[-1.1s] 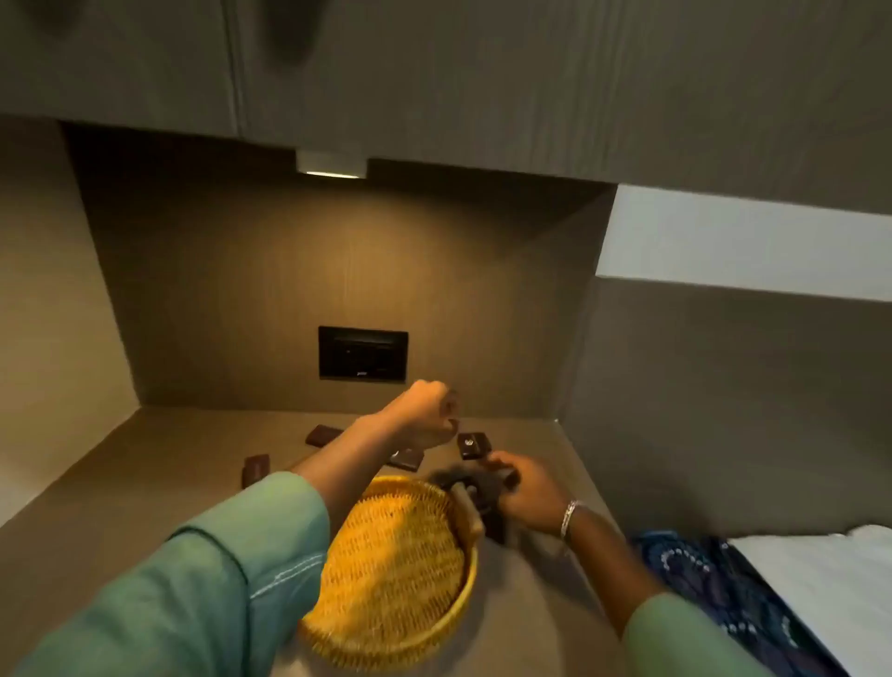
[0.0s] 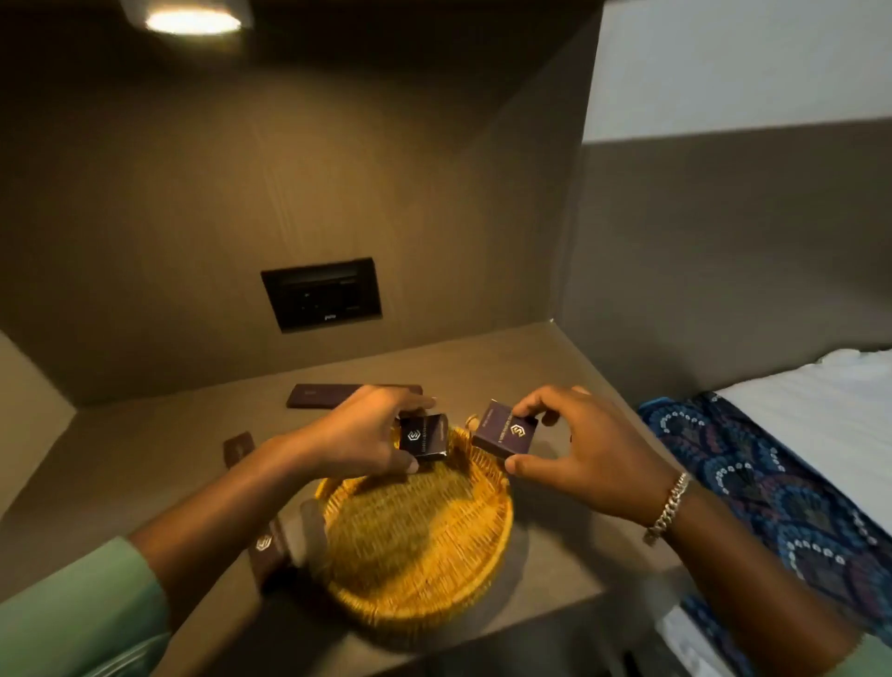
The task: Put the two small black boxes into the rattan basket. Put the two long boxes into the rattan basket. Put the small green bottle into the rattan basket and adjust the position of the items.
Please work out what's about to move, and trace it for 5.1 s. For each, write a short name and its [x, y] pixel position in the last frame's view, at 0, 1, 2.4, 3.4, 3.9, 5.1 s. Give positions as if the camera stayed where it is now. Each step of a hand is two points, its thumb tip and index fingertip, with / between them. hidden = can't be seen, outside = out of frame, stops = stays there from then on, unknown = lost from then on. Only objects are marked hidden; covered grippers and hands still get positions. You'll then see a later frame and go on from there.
small black box: [424, 436] [417, 510] [418, 510] [418, 510] [402, 516] [403, 520]
small black box: [505, 430] [451, 556] stops
long dark brown box: [255, 510] [255, 510] [340, 476] [359, 510] [354, 520] [343, 519]
long dark brown box: [348, 395] [348, 395] [407, 425] [413, 466] [404, 468] [404, 468]
small green bottle: hidden [305, 466] [305, 466] hidden hidden [302, 411]
left hand: [418, 470]/[435, 406] [389, 506]/[434, 436] [349, 396]/[318, 382] [358, 418]/[333, 424] [362, 489]/[332, 446] [331, 562]/[307, 515]
right hand: [503, 482]/[508, 431] [440, 541]/[460, 528] [407, 451]/[387, 383] [423, 489]/[421, 437] [389, 519]/[383, 485] [281, 402]/[293, 385]

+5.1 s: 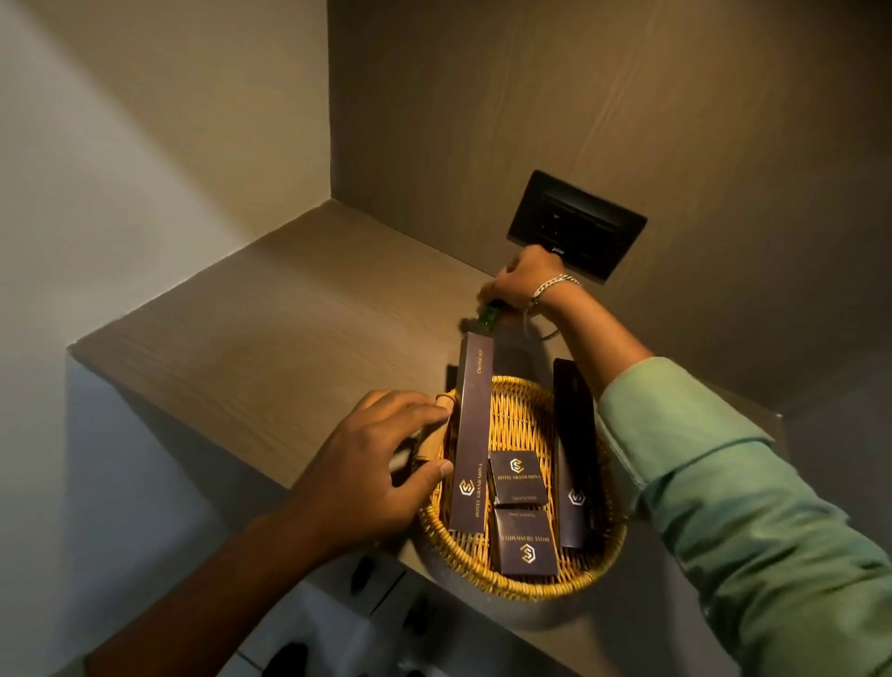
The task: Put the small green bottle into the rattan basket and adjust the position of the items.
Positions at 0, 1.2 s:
small green bottle: [489, 315] [520, 420]
right hand: [477, 296]/[496, 289] [633, 481]/[636, 465]

